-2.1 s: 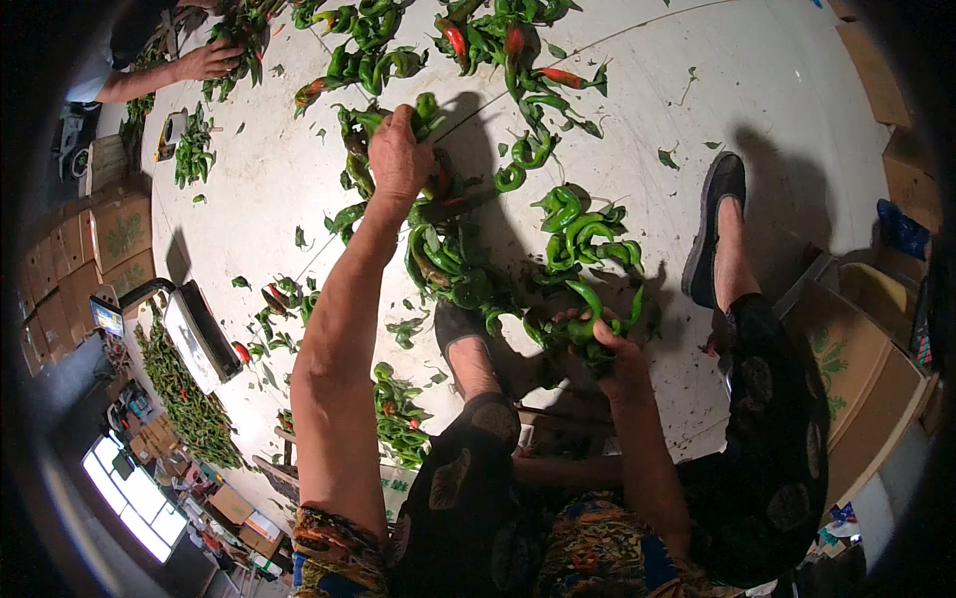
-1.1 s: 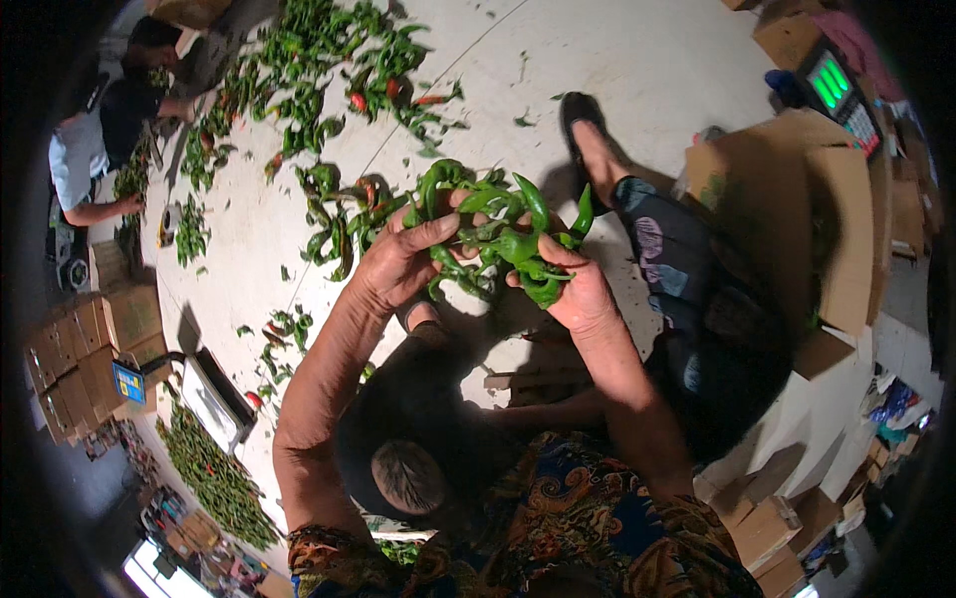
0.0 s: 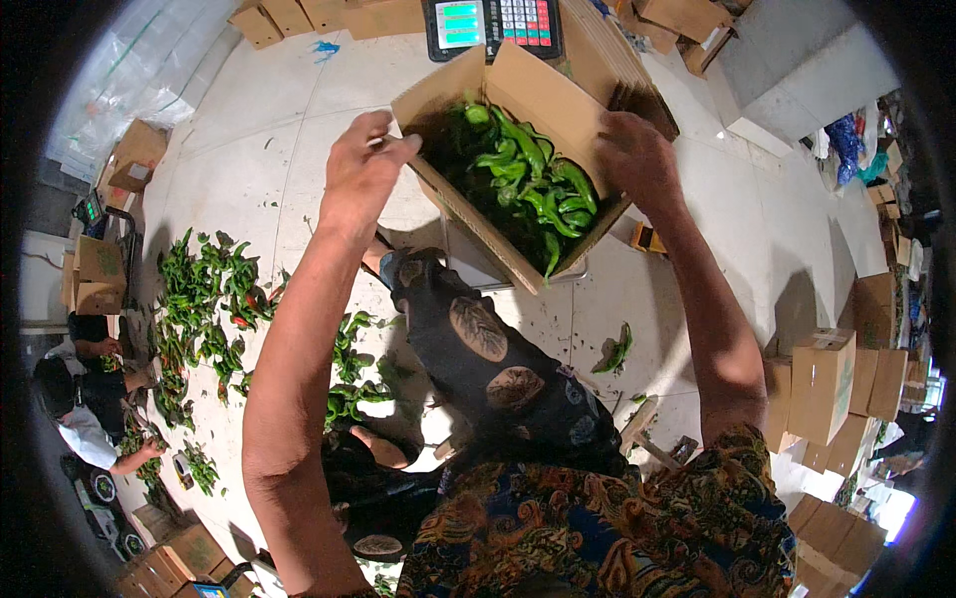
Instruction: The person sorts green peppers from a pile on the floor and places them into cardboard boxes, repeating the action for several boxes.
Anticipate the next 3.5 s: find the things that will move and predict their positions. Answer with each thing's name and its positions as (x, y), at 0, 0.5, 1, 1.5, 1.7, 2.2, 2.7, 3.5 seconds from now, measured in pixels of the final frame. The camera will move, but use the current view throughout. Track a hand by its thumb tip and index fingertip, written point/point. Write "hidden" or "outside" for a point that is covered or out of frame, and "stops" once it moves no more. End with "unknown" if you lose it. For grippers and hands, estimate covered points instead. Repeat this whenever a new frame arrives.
open cardboard box of green peppers: (511, 167) (512, 170) (508, 201) (524, 207) (528, 205) (529, 205) (524, 200) (537, 196)
large green pepper: hidden hidden hidden (560, 156) (560, 156) (545, 204) (530, 210) hidden
left hand: (422, 143)/(393, 118) (482, 202)/(469, 200) (433, 246)/(432, 236) (445, 231)/(441, 216) (451, 230)/(448, 215) (451, 227)/(448, 211) (450, 229)/(444, 218) (459, 226)/(454, 218)
right hand: (596, 142)/(603, 118) (617, 207)/(617, 192) (608, 277)/(611, 262) (614, 261)/(622, 247) (564, 229)/(567, 214) (577, 220)/(576, 199) (564, 232)/(563, 201) (549, 277)/(534, 273)

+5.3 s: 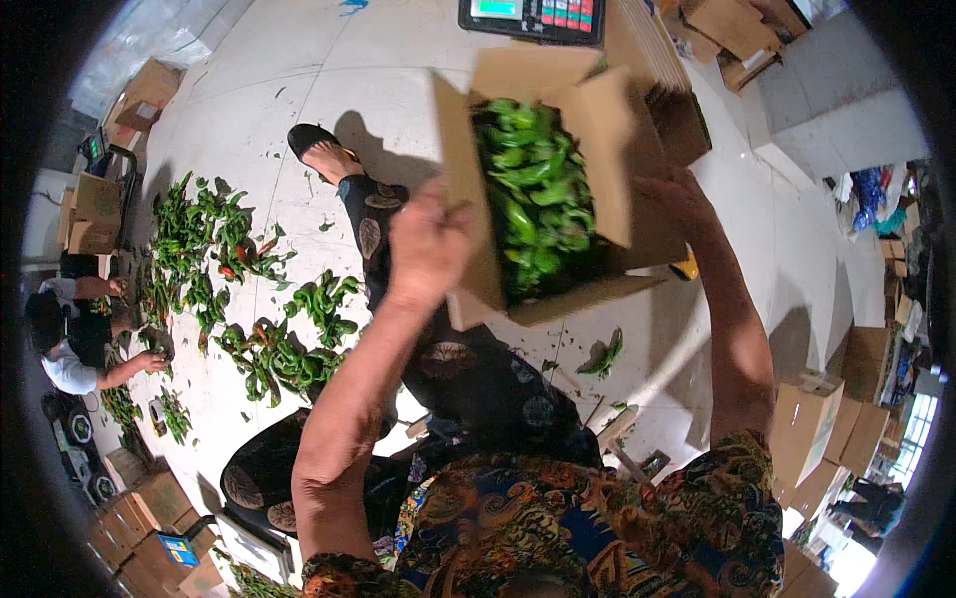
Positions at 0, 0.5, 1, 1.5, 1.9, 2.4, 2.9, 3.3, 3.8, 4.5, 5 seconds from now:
open cardboard box of green peppers: (545, 187) (541, 179) (545, 154) stops
left hand: (456, 211)/(457, 190) (437, 211)/(423, 193) (382, 349)/(386, 337) (418, 374)/(421, 365) (404, 447)/(403, 428) (272, 404)/(272, 393) (315, 336)/(311, 328) (307, 308)/(295, 304) (327, 340)/(319, 333) (333, 307)/(321, 297) (315, 327)/(309, 323)
right hand: (641, 186)/(636, 180) (642, 168)/(649, 133) (596, 228)/(568, 198) (574, 226)/(566, 193) (590, 211)/(580, 182) (364, 432)/(354, 419) (379, 375)/(383, 374) (360, 360)/(366, 360) (373, 351)/(371, 348) (372, 341)/(374, 345) (370, 342)/(370, 342)

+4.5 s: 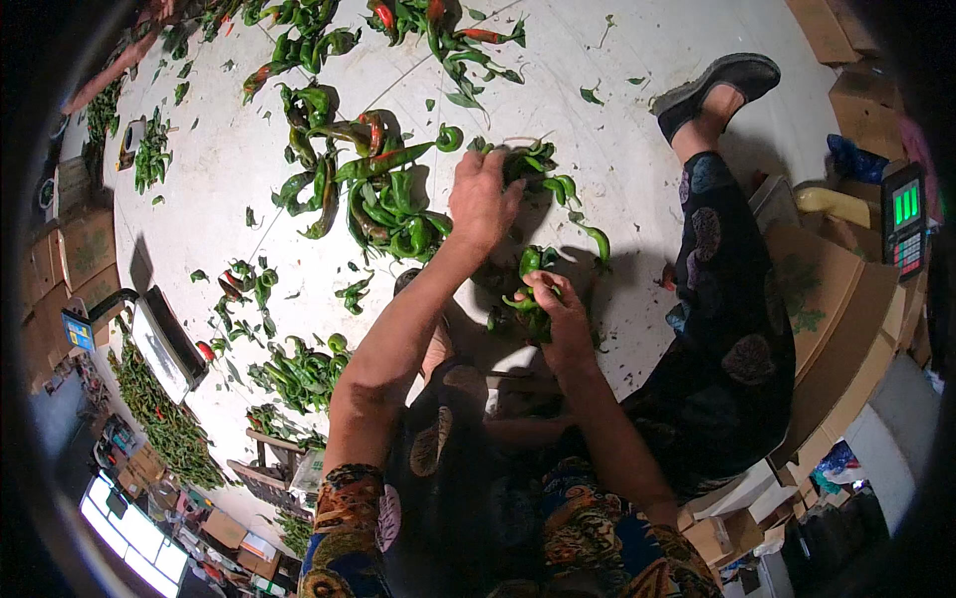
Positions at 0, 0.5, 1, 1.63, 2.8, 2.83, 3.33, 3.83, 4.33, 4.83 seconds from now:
bunch of green peppers: (530, 303) (534, 296) (535, 292) (553, 384) (546, 359) (545, 358) (547, 354) (543, 352) (532, 352) (535, 349)
left hand: (510, 185)/(504, 159) (478, 198)/(474, 186) (496, 283)/(495, 273) (488, 262)/(488, 242) (485, 258)/(494, 241) (489, 239)/(496, 223) (472, 235)/(483, 216) (488, 283)/(485, 277) (459, 278)/(468, 258) (503, 286)/(511, 270)
right hand: (542, 280)/(531, 279) (540, 281)/(532, 273) (539, 292)/(538, 286) (542, 362)/(537, 364) (530, 338)/(533, 336) (531, 336)/(534, 334) (532, 344)/(529, 336) (530, 339)/(529, 312) (522, 340)/(527, 322) (524, 337)/(526, 324)

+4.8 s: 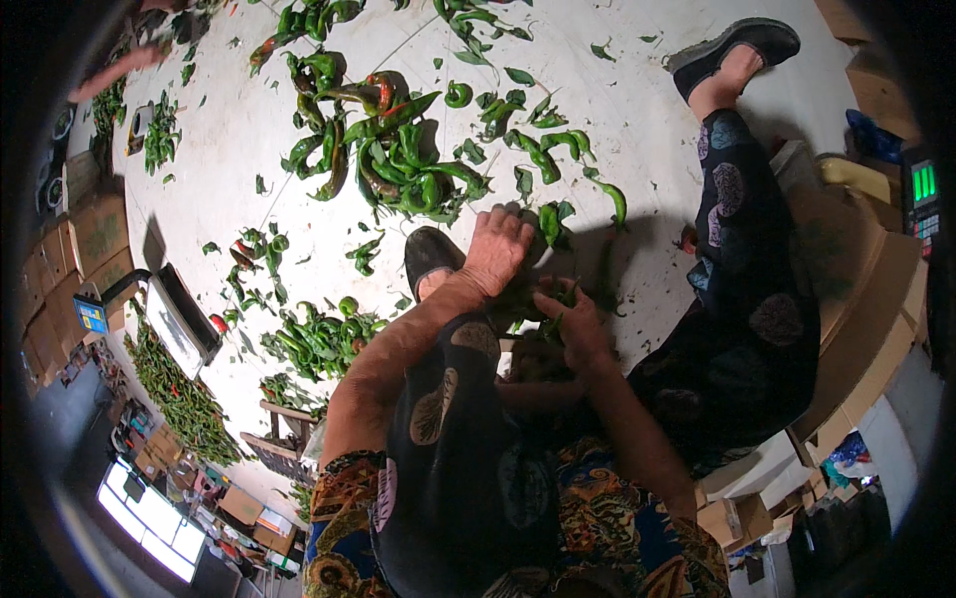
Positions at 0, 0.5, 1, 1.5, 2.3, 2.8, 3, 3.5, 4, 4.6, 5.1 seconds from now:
bunch of green peppers: (550, 309) (546, 273) (560, 281) (688, 372) hidden hidden hidden hidden hidden hidden hidden
bunch of green peppers: hidden hidden hidden hidden hidden hidden hidden (511, 283) (529, 269) (512, 281) (518, 300)
left hand: (517, 246)/(525, 230) (474, 227)/(486, 217) (481, 253)/(505, 224) (667, 391)/(683, 340) (334, 196)/(330, 112) (426, 303)/(427, 285) (410, 260)/(401, 234) (435, 209)/(434, 216) (482, 263)/(483, 249) (398, 243)/(395, 229) (380, 147)/(369, 129)
right hand: (538, 296)/(541, 284) (547, 288)/(541, 253) (556, 274)/(546, 234) (717, 392)/(689, 298) (812, 505)/(823, 488) (512, 360)/(509, 345) (493, 359)/(488, 349) (508, 300)/(504, 292) (529, 266)/(533, 242) (507, 283)/(506, 273) (506, 290)/(499, 276)

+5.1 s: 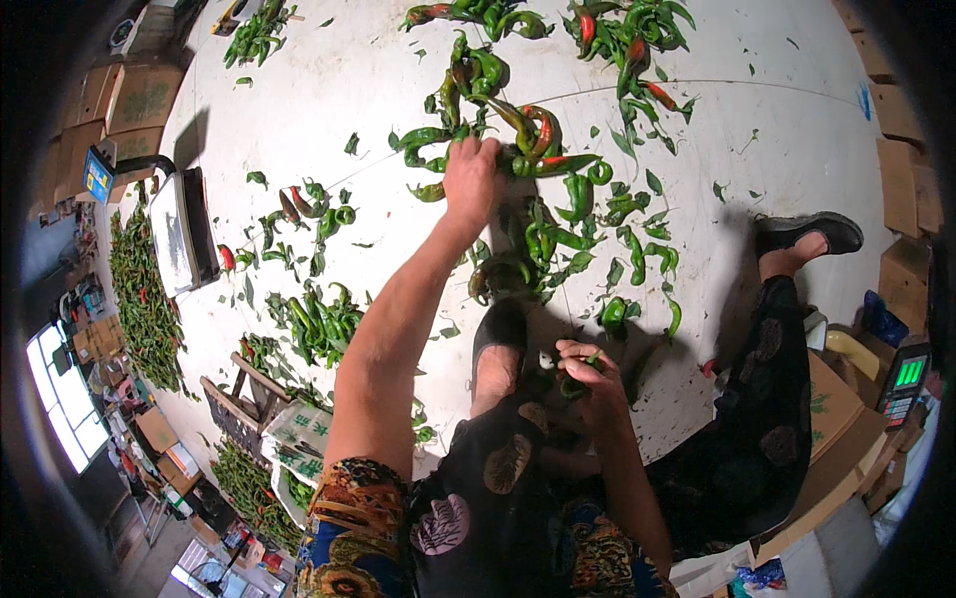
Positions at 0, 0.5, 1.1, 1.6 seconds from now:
bunch of green peppers: (578, 375) (593, 347) stops
left hand: (496, 174)/(496, 152) (550, 350)/(586, 321) (497, 86)/(489, 70) (569, 369)/(586, 348)
right hand: (574, 365)/(566, 347) (603, 333)/(594, 319) (590, 347)/(590, 326) (603, 334)/(587, 316)

